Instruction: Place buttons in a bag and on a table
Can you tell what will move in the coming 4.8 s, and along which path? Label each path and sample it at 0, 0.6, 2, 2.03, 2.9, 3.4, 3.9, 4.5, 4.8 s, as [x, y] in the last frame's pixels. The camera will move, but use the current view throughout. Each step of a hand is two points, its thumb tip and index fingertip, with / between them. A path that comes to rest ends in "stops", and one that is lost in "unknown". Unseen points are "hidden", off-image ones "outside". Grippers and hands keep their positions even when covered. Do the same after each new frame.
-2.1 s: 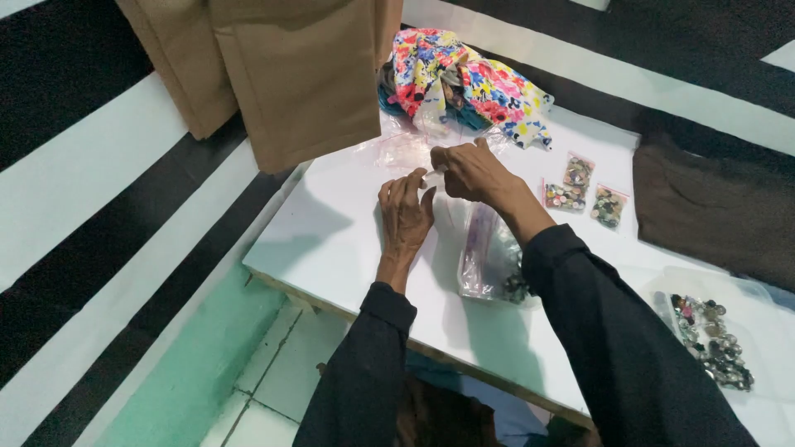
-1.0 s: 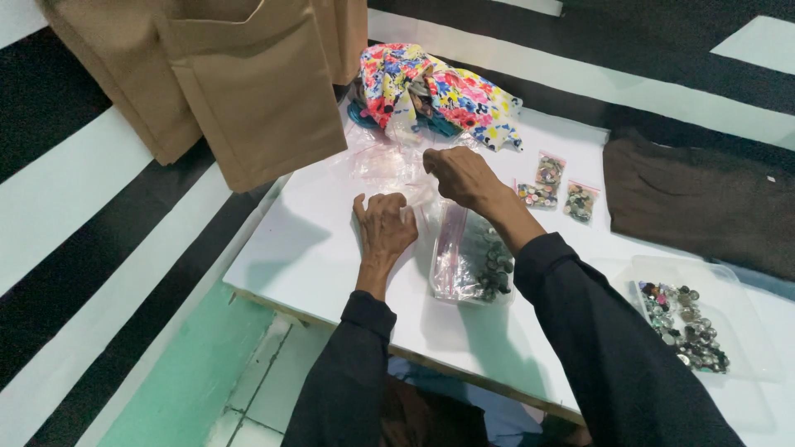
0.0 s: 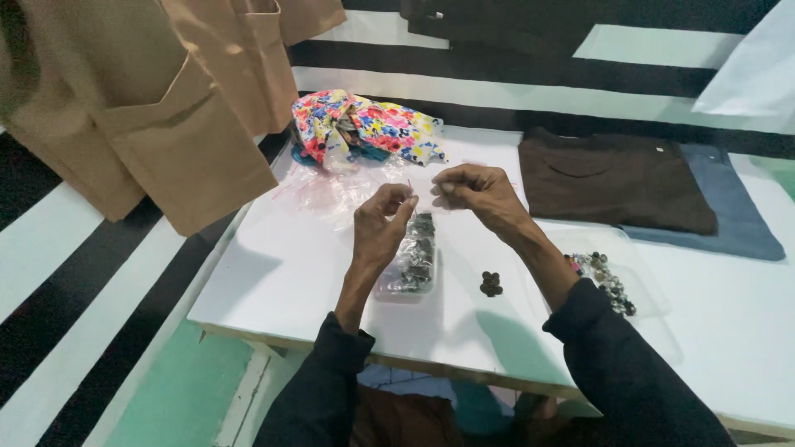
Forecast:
small clear zip bag: [424, 195] [507, 239] [536, 272] [536, 272] [518, 275] [523, 274] [528, 285] [526, 284] [517, 285]
left hand: [415, 201]/[411, 192] [519, 233]/[508, 238] [537, 268]/[528, 277] [536, 268]/[528, 275] [512, 278]/[516, 270] [511, 275]/[514, 268] [521, 278]/[516, 277] [512, 274]/[512, 274] [501, 273]/[507, 271]
right hand: [442, 186]/[431, 177] [530, 228]/[531, 216] [556, 273]/[557, 262] [555, 273]/[554, 262] [536, 277]/[522, 278] [536, 286]/[524, 285] [550, 283]/[531, 283] [537, 298]/[529, 290] [536, 293]/[530, 293]

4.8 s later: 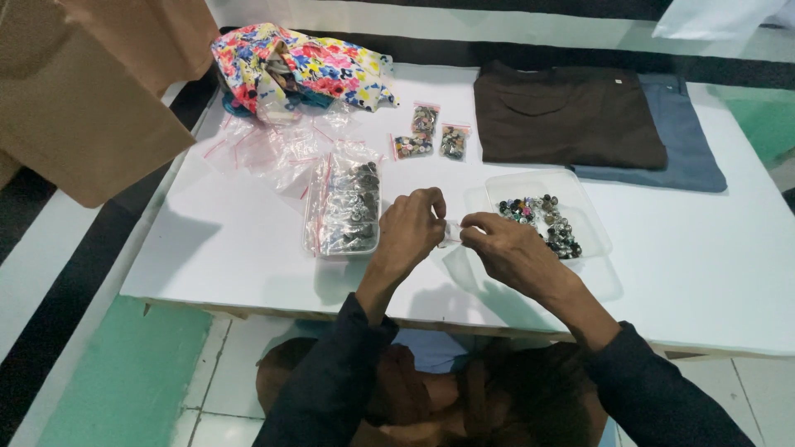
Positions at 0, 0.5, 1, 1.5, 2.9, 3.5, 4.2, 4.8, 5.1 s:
small clear zip bag: [451, 232] [469, 223] [427, 211] [410, 229] [409, 232] [411, 234] [409, 235] [410, 237] [411, 230]
pair of dark buttons: hidden hidden [444, 232] [445, 233] [403, 245] [404, 250] [404, 249] hidden hidden
pair of dark buttons: hidden hidden [438, 225] [438, 225] [438, 225] [439, 224] [444, 221] [420, 216] [409, 243]
left hand: [434, 220]/[440, 218] [455, 240]/[468, 228] [418, 212]/[424, 210] [409, 225]/[410, 219] [404, 228]/[406, 223] [408, 232]/[409, 230] [405, 233]/[408, 228] [412, 228]/[413, 222] [406, 228]/[408, 221]
right hand: [470, 239]/[464, 239] [486, 231]/[472, 227] [456, 213]/[458, 183] [451, 241]/[444, 228] [452, 220]/[441, 207] [449, 232]/[439, 227] [452, 229]/[446, 224] [427, 222]/[419, 211] [442, 211]/[432, 201]

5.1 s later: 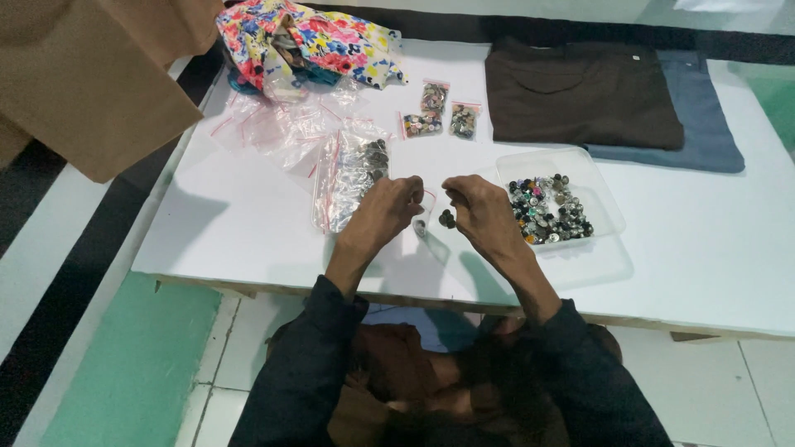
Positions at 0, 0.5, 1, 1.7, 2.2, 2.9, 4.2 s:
dark round button: [451, 223] [450, 223] [442, 199] [416, 225] [416, 225] hidden hidden
pair of dark buttons: [445, 217] [445, 217] [445, 217] [440, 218] [444, 199] [428, 230] [431, 224]
right hand: [454, 192]/[444, 182] [454, 227]/[452, 220] [447, 203]/[446, 198] [437, 217]/[435, 202] [445, 202]/[442, 193] [438, 215]/[437, 192] [431, 225]/[432, 213]

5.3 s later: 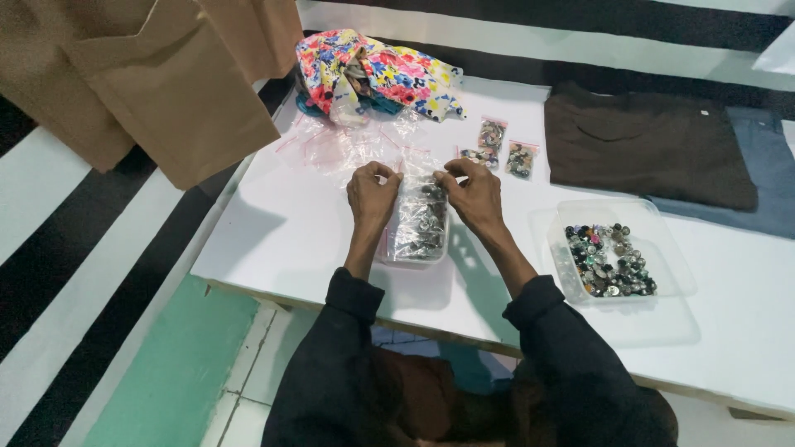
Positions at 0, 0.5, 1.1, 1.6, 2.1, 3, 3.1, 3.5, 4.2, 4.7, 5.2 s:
left hand: [399, 177]/[394, 178] [393, 171]/[392, 160] [395, 168]/[388, 156] [397, 170]/[389, 156] [395, 170]/[390, 158] [470, 168]/[471, 153] [529, 191]/[534, 179] [585, 264]/[602, 253] [594, 265]/[598, 259] [620, 244]/[622, 227] [603, 252]/[616, 239]
right hand: [436, 172]/[446, 165] [437, 182]/[436, 168] [439, 178]/[441, 164] [439, 180]/[440, 165] [438, 183]/[440, 167] [529, 172]/[526, 165] [565, 187]/[560, 186] [635, 284]/[634, 279] [639, 252]/[629, 238] [637, 249]/[626, 236] [638, 242]/[625, 233]

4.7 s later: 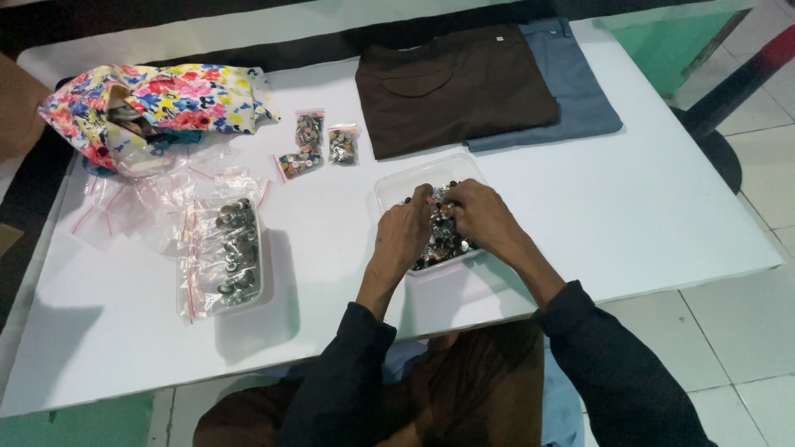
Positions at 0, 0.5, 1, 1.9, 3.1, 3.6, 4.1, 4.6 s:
dark round button: hidden hidden hidden hidden hidden hidden [396, 207] [329, 265]
dark round button: hidden hidden hidden hidden hidden [449, 204] [406, 205] [337, 264]
left hand: [429, 211]/[430, 193] [426, 221]/[435, 203] [424, 230]/[428, 228] [442, 222]/[443, 204] [426, 218]/[435, 211] [427, 215]/[434, 207] [396, 213]/[395, 203] [322, 270]/[325, 263]
right hand: [452, 208]/[443, 197] [452, 200]/[441, 194] [459, 221]/[454, 219] [446, 218]/[443, 205] [462, 224]/[460, 225] [451, 209]/[446, 204] [410, 205]/[403, 198] [337, 265]/[333, 259]

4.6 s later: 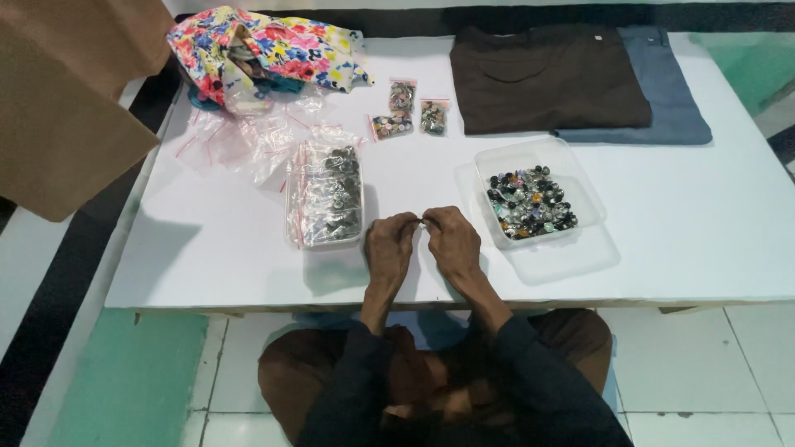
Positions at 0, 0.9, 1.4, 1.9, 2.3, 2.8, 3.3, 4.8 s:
left hand: [412, 224]/[417, 217] [421, 222]/[418, 209] [506, 212]/[510, 196] [502, 215]/[511, 200] [499, 206]/[512, 194] [515, 200]/[522, 188] [511, 210]/[522, 202] [531, 199]/[534, 188]
right hand: [429, 220]/[425, 215] [431, 220]/[432, 208] [529, 193]/[526, 185] [522, 209]/[516, 209] [527, 198]/[518, 199] [535, 198]/[527, 191] [540, 192]/[533, 185] [539, 191]/[538, 206]

